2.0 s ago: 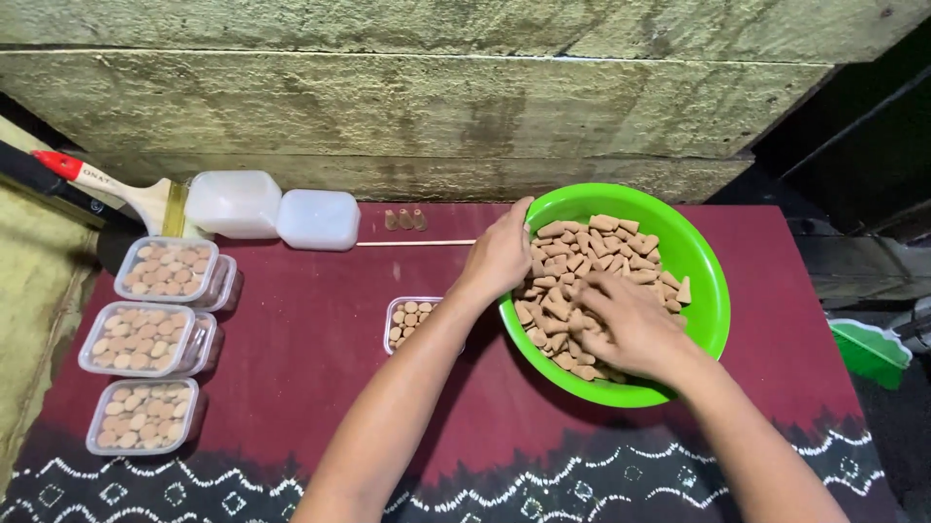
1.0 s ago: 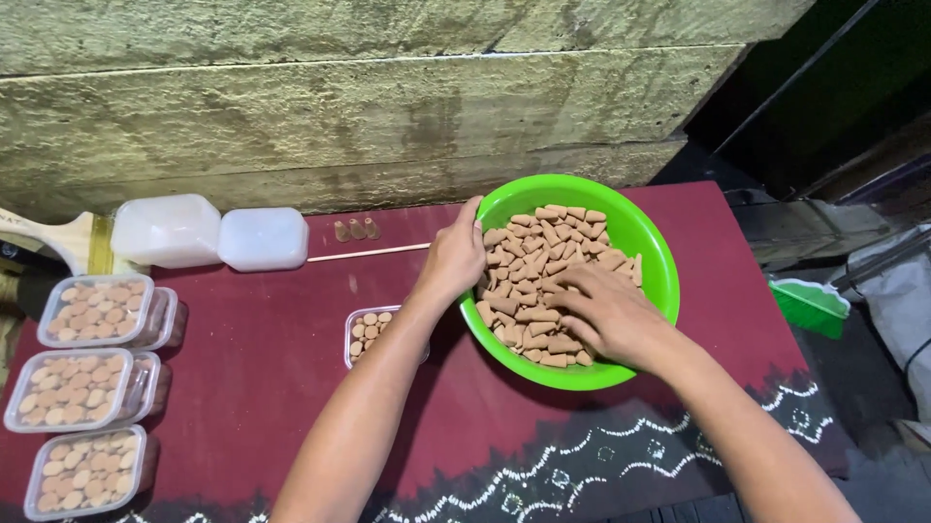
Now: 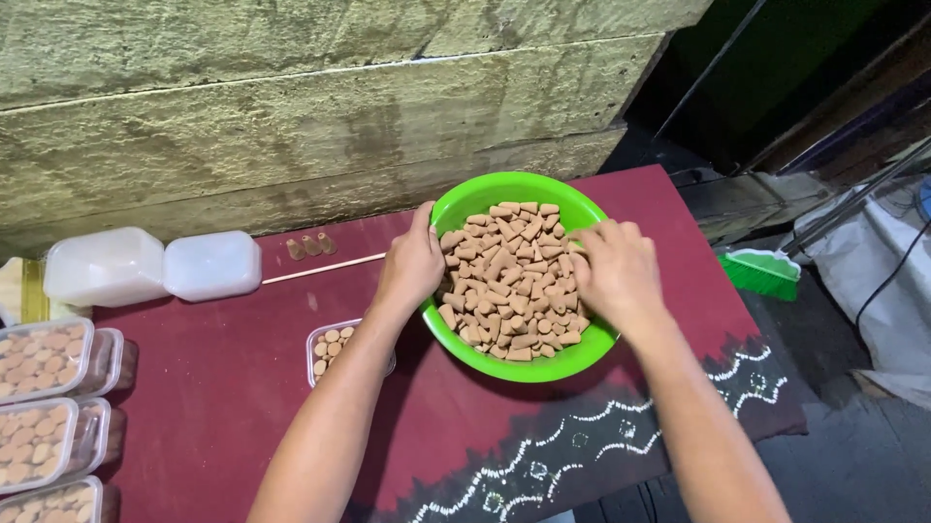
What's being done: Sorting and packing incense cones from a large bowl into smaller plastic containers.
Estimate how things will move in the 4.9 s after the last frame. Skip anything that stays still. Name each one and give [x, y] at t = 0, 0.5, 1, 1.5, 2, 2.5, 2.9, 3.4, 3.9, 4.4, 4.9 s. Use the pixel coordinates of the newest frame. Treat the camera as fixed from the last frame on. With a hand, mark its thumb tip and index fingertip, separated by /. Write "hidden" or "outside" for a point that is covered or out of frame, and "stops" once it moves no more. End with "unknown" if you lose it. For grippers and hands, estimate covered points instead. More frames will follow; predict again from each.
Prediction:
small clear plastic container of incense cones: [339, 350] [339, 350] [339, 350] [339, 350] [339, 350] [339, 350] [349, 360] [345, 372] [346, 363] [340, 362] [340, 369]
small tan incense cone: hidden hidden [568, 250] [594, 243] [563, 250] [569, 252] [574, 253] [570, 255] [568, 257] [469, 295] [354, 340]
left hand: [429, 231]/[437, 206] [430, 231]/[439, 207] [431, 231]/[441, 207] [432, 231]/[441, 209] [351, 257]/[371, 252] [332, 413]/[322, 306] [335, 391]/[319, 315] [333, 396]/[330, 342] [333, 405]/[343, 337] [324, 411]/[342, 336] [319, 414]/[336, 349]
right hand: [573, 259]/[573, 240] [570, 272]/[569, 255] [580, 252]/[572, 240] [609, 243]/[583, 234] [583, 256]/[559, 252] [567, 270]/[554, 264] [576, 260]/[574, 246] [571, 265]/[572, 252] [567, 266]/[569, 252] [446, 316]/[443, 293] [359, 343]/[356, 329]

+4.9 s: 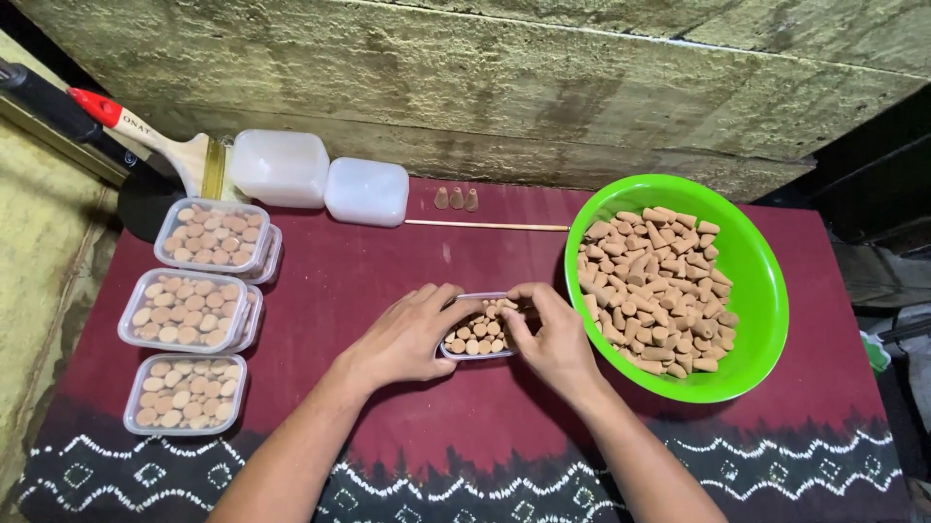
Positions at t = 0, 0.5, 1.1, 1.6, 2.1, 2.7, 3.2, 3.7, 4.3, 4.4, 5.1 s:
small tan incense cone: [503, 305] [491, 317] [505, 302] [497, 301] [493, 305] [494, 306] [485, 304] [484, 308] [496, 300] stops
left hand: [447, 364]/[478, 307] [447, 354]/[474, 319] [450, 340]/[479, 315] [445, 347]/[484, 308] [444, 347]/[468, 268] [447, 348]/[466, 279] [454, 351]/[473, 280] [451, 353]/[470, 281] [443, 346]/[468, 283] [444, 345]/[468, 283] [453, 359]/[479, 295]
right hand: [507, 309]/[509, 295] [494, 325]/[494, 313] [512, 303]/[516, 294] [500, 302]/[498, 295] [499, 305]/[494, 309] [494, 306]/[498, 307] [495, 311]/[484, 302] [494, 312]/[487, 310] [505, 304]/[504, 293] [502, 306]/[505, 295] [505, 297]/[508, 285]

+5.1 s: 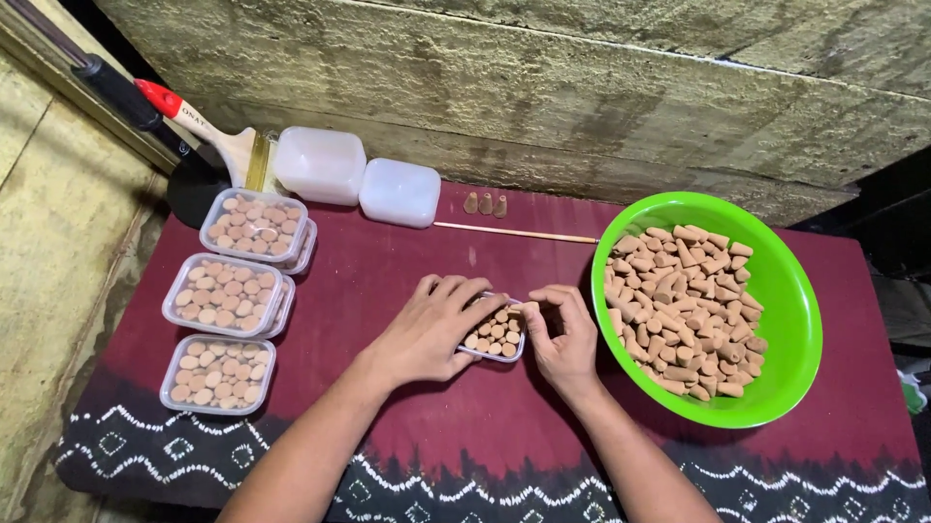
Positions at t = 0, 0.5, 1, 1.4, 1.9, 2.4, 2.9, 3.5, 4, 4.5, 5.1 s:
left hand: [474, 362]/[504, 301] [468, 355]/[496, 305] [464, 360]/[485, 315] [465, 358]/[484, 317] [466, 364]/[501, 310] [475, 347]/[504, 304] [486, 352]/[513, 297] [468, 354]/[486, 287] [463, 345]/[480, 282] [481, 356]/[500, 278] [477, 290]/[490, 283]
right hand: [530, 304]/[533, 293] [527, 304]/[533, 295] [504, 309]/[516, 306] [503, 308]/[513, 300] [499, 317]/[497, 299] [510, 303]/[502, 287] [505, 307]/[495, 298] [491, 360]/[490, 290] [501, 318]/[503, 270] [504, 290]/[501, 276] [499, 294]/[499, 281]

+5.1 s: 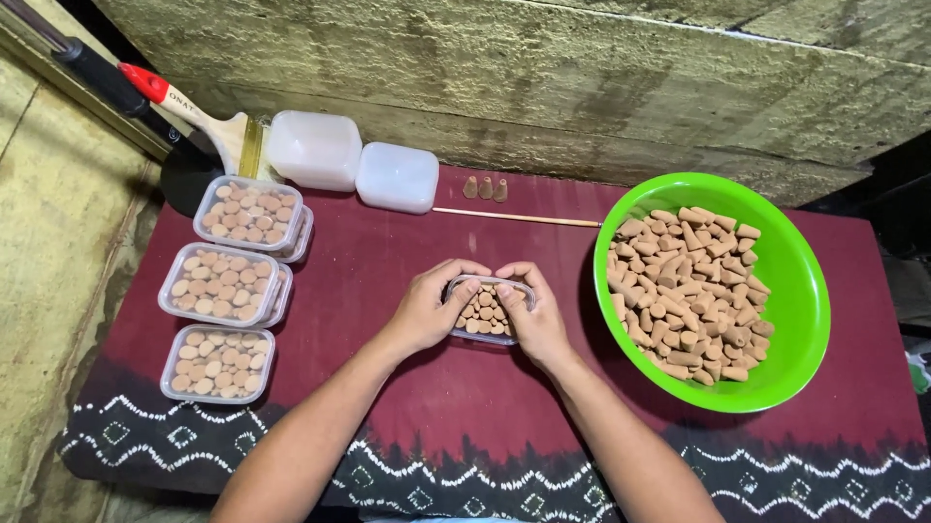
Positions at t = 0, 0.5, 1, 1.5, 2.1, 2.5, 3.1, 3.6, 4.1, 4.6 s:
small clear plastic container of incense cones: [487, 309] [494, 285] [495, 276] [498, 280] [478, 287] [472, 311] stops
left hand: [477, 281]/[491, 273] [485, 303]/[477, 234] [461, 283]/[475, 231] [460, 281]/[474, 235] [443, 273]/[459, 256] [442, 287]/[447, 287] [609, 306]/[628, 297] [773, 303]/[770, 302] [760, 294]/[760, 292] [754, 287]/[750, 285]
right hand: [500, 283]/[500, 270] [496, 293]/[510, 246] [502, 304]/[514, 241] [502, 309]/[512, 243] [514, 309]/[522, 251] [644, 368]/[631, 353] [819, 376]/[793, 359] [826, 382]/[794, 361] stops

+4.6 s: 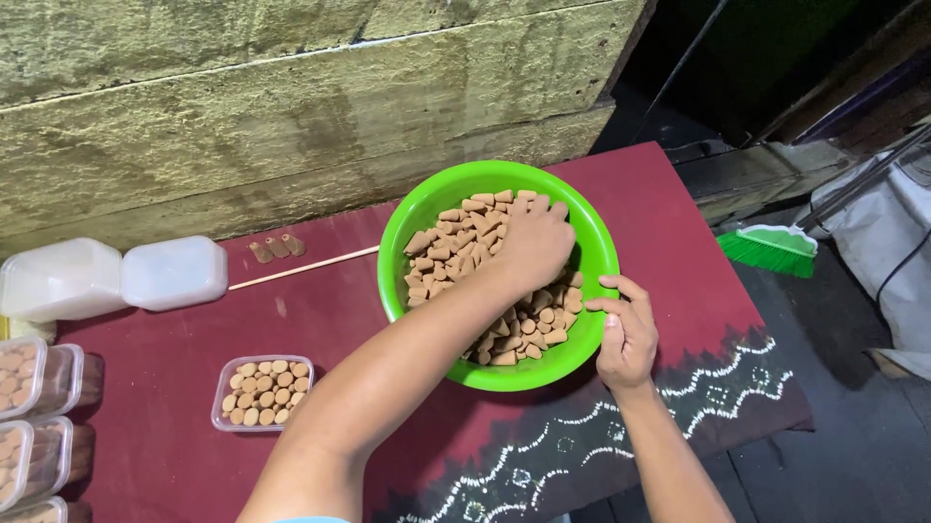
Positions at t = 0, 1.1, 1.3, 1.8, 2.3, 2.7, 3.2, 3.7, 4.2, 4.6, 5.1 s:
left hand: [559, 243]/[557, 242] [471, 219]/[476, 185] [529, 357]/[556, 300] [478, 238]/[491, 218] [528, 321]/[562, 277] [506, 289]/[541, 250] [515, 355]/[548, 338] [499, 288]/[511, 267] [519, 333]/[541, 307] [543, 294]/[552, 289] [509, 346]/[521, 337]

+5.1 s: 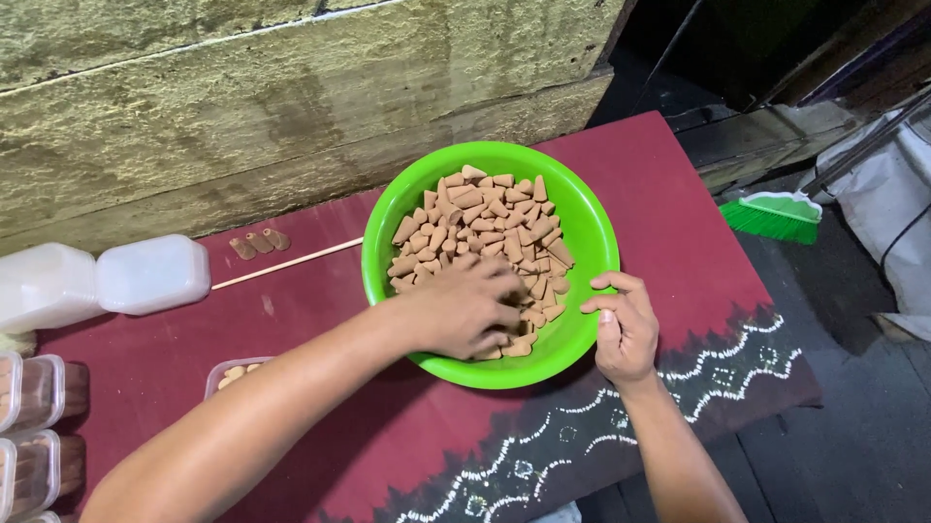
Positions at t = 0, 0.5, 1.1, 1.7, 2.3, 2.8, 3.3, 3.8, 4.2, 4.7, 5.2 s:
left hand: [506, 340]/[518, 330] [459, 314]/[463, 301] [449, 291]/[445, 280] stops
right hand: [609, 308]/[586, 310] [591, 310]/[579, 308] [555, 293]/[557, 299] [533, 302]/[527, 299] [522, 303]/[521, 298] [505, 303]/[497, 304] [525, 316]/[522, 307] [549, 283]/[563, 284] [504, 317]/[488, 316] [518, 307]/[499, 315] [540, 292]/[541, 298]

